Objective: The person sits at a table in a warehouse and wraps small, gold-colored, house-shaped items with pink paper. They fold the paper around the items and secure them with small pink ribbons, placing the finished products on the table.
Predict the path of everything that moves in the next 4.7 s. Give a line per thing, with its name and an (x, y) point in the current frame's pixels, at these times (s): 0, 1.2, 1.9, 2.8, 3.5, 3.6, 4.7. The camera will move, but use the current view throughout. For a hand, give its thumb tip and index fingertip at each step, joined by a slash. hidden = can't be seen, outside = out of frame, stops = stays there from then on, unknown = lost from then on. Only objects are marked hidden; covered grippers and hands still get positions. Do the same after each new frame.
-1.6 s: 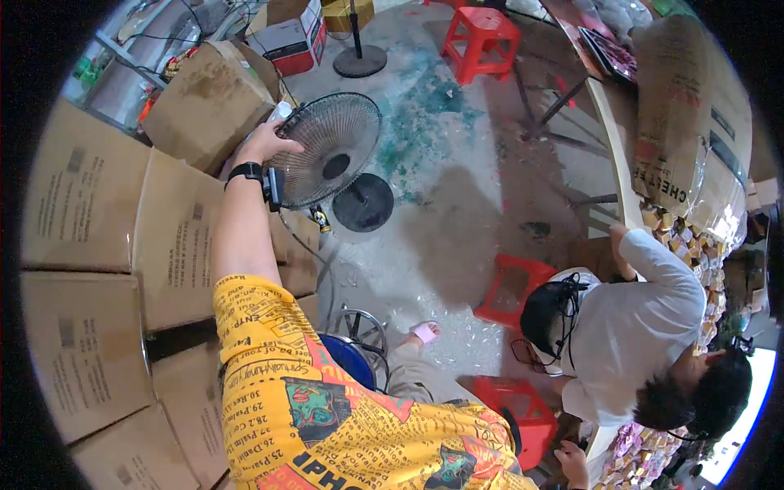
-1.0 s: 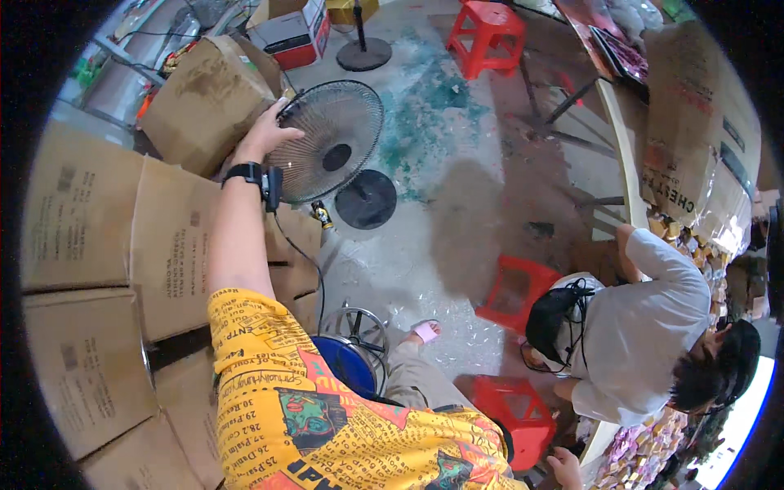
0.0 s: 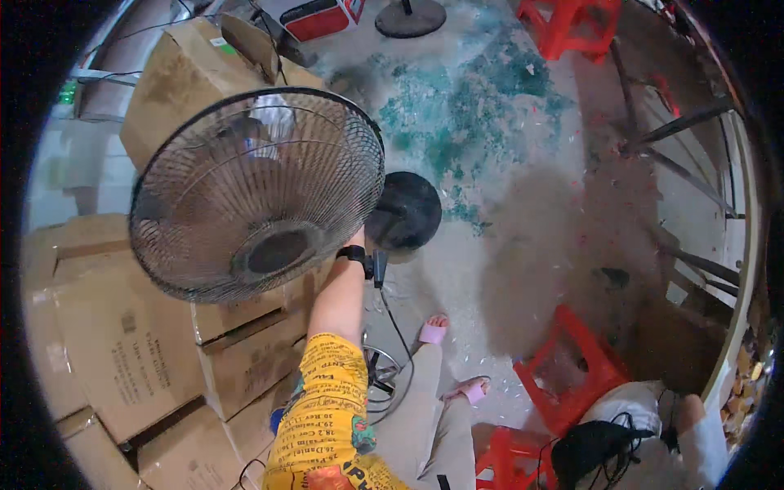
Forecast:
black pedestal fan: (263, 196) (291, 258) (322, 240) hidden hidden hidden hidden
left hand: (359, 212)/(349, 204) (367, 246)/(358, 239) (409, 332)/(405, 324) (462, 395)/(458, 376) outside outside (544, 485)/(553, 474)

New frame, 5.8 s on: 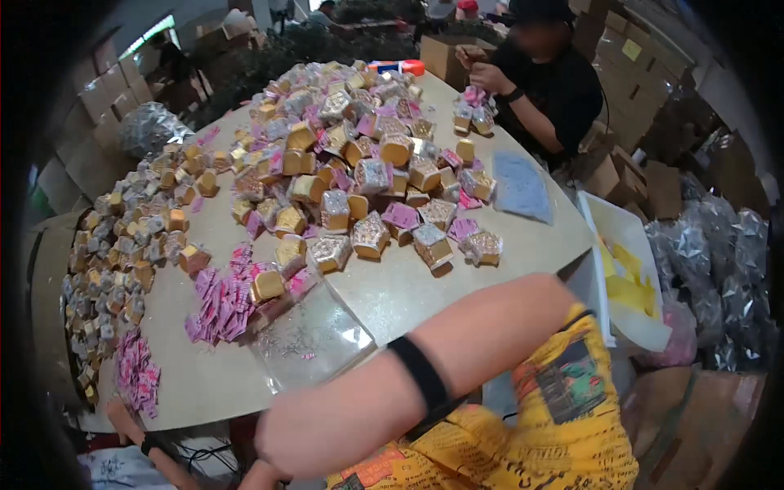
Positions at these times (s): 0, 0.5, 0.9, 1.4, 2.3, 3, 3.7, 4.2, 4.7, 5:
bunch of gold house ornaments with pink tags: (328, 252) (328, 252) (328, 252) (328, 252) (328, 252) (328, 252) (328, 252) (315, 259) (284, 241) (288, 278)
left hand: (308, 430)/(313, 422) (328, 422)/(328, 412) (336, 427)/(338, 417) (334, 430)/(336, 418) (341, 435)/(346, 426) outside (330, 402)/(318, 373) (305, 397)/(304, 392) (297, 393)/(289, 378) (252, 319)/(307, 308)
right hand: (306, 460)/(301, 453) outside outside outside outside (377, 243)/(383, 227) (385, 267)/(361, 252) (312, 254)/(290, 236) (296, 234)/(294, 210) (320, 292)/(297, 244)

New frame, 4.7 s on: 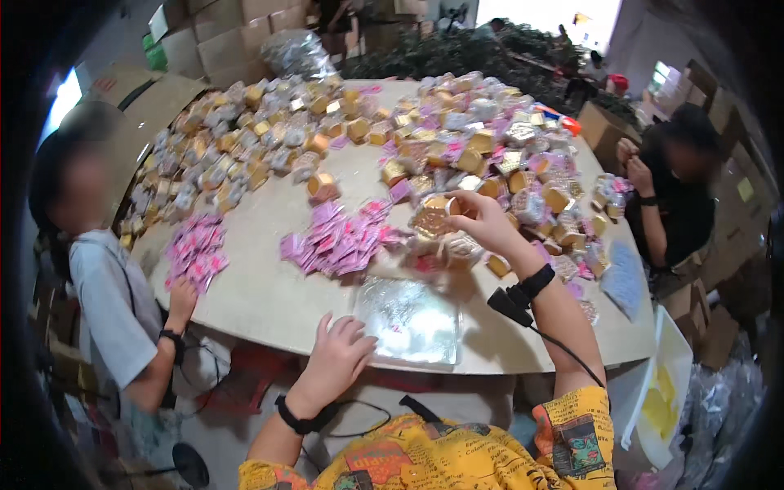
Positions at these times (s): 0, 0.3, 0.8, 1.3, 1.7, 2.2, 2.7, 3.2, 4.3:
bunch of gold house ornaments with pink tags: (431, 220) (464, 256) (515, 355) (547, 350) (560, 323) (528, 322) (528, 315) (524, 301) (518, 303)
gold house ornament with pink tag: (577, 309) (577, 309) (577, 309) (557, 322) (554, 333) (526, 313) hidden hidden hidden
left hand: (370, 358)/(372, 341) (385, 273)/(436, 289) (487, 303)/(488, 295) (525, 298)/(536, 310) (552, 282)/(552, 279) (530, 278)/(530, 273) (540, 281)/(538, 268) (518, 279)/(515, 269) (516, 275)/(517, 273)
right hand: (449, 221)/(451, 200) (470, 282)/(475, 232) (546, 368)/(561, 332) (572, 290)/(575, 285) (547, 280)/(543, 272) (591, 276)/(590, 272) (554, 184)/(553, 170) (524, 158)/(526, 152) (553, 183)/(550, 166)

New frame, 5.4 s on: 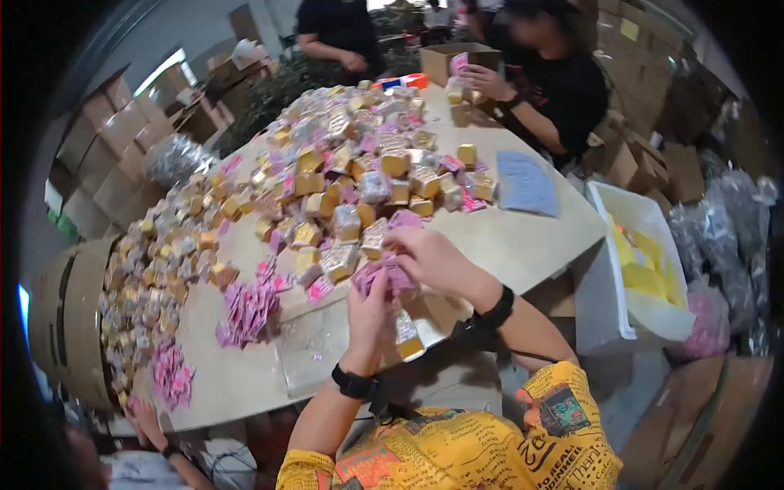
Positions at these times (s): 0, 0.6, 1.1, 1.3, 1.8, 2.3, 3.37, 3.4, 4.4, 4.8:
bunch of gold house ornaments with pink tags: (402, 309) (388, 312) (393, 306) (398, 309) (402, 296) (394, 299) (412, 279) (411, 280) (415, 280) (431, 291)
left hand: (379, 266)/(387, 264) (337, 262)/(384, 257) (344, 267)/(378, 256) (348, 259)/(384, 253) (392, 262)/(385, 252) (353, 250)/(382, 247) (406, 263)/(401, 234) (403, 263)/(397, 233) (428, 253)/(413, 239) (439, 259)/(417, 230)
right hand: (396, 257)/(390, 241) (378, 275)/(368, 266) (379, 272)/(375, 257) (376, 269)/(374, 258) (387, 176)/(384, 151) (397, 252)/(372, 243) (428, 236)/(422, 229) (429, 238)/(423, 230) (491, 112)/(483, 109) (421, 241)/(404, 231)

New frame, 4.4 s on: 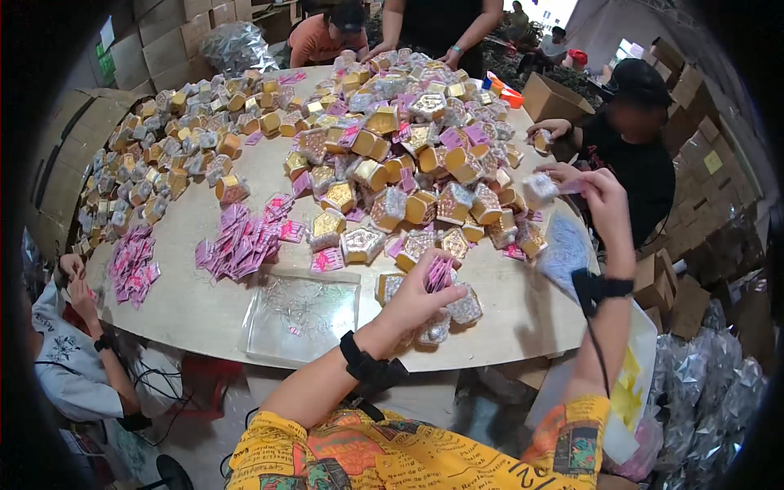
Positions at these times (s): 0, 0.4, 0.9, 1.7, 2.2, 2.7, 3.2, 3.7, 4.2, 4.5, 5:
bunch of gold house ornaments with pink tags: (439, 309) (451, 329) (443, 329) (452, 326) (450, 330) (447, 330) (449, 325) (448, 331) (444, 334) (446, 338) (456, 332)
thin pale tie string: hidden hidden hidden hidden (566, 258) (499, 255) (464, 273) (450, 269) (450, 270) hidden hidden
left hand: (467, 290)/(456, 266) (474, 303)/(466, 260) (455, 287)/(460, 264) (449, 275)/(461, 276) (456, 277)/(467, 276) (461, 279)/(465, 266) (457, 268)/(460, 274) (453, 274)/(461, 271) (458, 276)/(463, 276) (459, 286)/(471, 279) (467, 293)/(475, 264)
right hand: (588, 186)/(582, 178) (468, 276)/(457, 258) (440, 301)/(439, 262) (516, 255)/(515, 242) (565, 259)/(565, 257) (505, 256)/(505, 257) (472, 277)/(474, 273) (457, 277)/(460, 270) (459, 279)/(461, 275) (462, 281)/(463, 278) (478, 293)/(478, 289)

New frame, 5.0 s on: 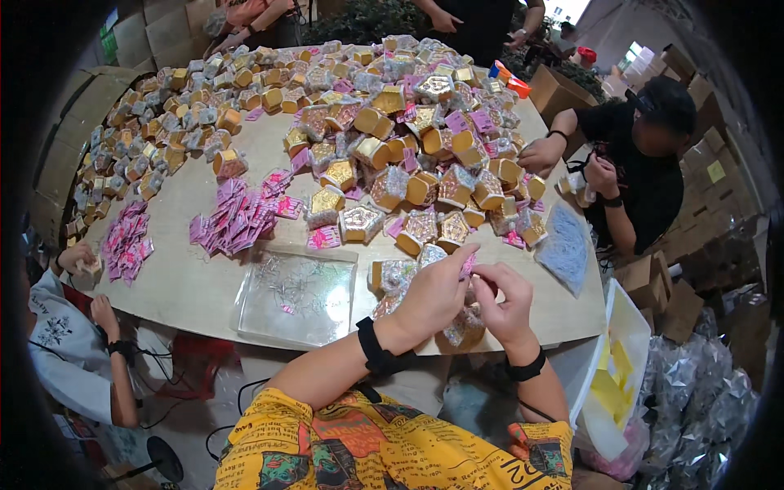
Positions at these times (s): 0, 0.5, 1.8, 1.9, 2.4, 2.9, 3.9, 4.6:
bunch of gold house ornaments with pink tags: (453, 316) (453, 310) (460, 292) (459, 295) (454, 303) (465, 306) stops
thin pale tie string: hidden hidden (500, 258) (506, 249) (496, 244) (497, 252) (504, 234) (505, 246)
left hand: (466, 277)/(475, 248) (466, 274)/(478, 252) (465, 236)/(467, 233) (469, 231)/(470, 229) (471, 241)/(469, 244) (492, 243)/(491, 247) (502, 234)/(499, 238) (496, 250)/(493, 256)
right hand: (477, 278)/(477, 273) (479, 252)/(478, 254) (534, 272)/(535, 267) (543, 267)/(545, 264) (526, 249)/(528, 244) (506, 258)/(509, 254) (513, 240)/(515, 234) (516, 230)/(513, 231)

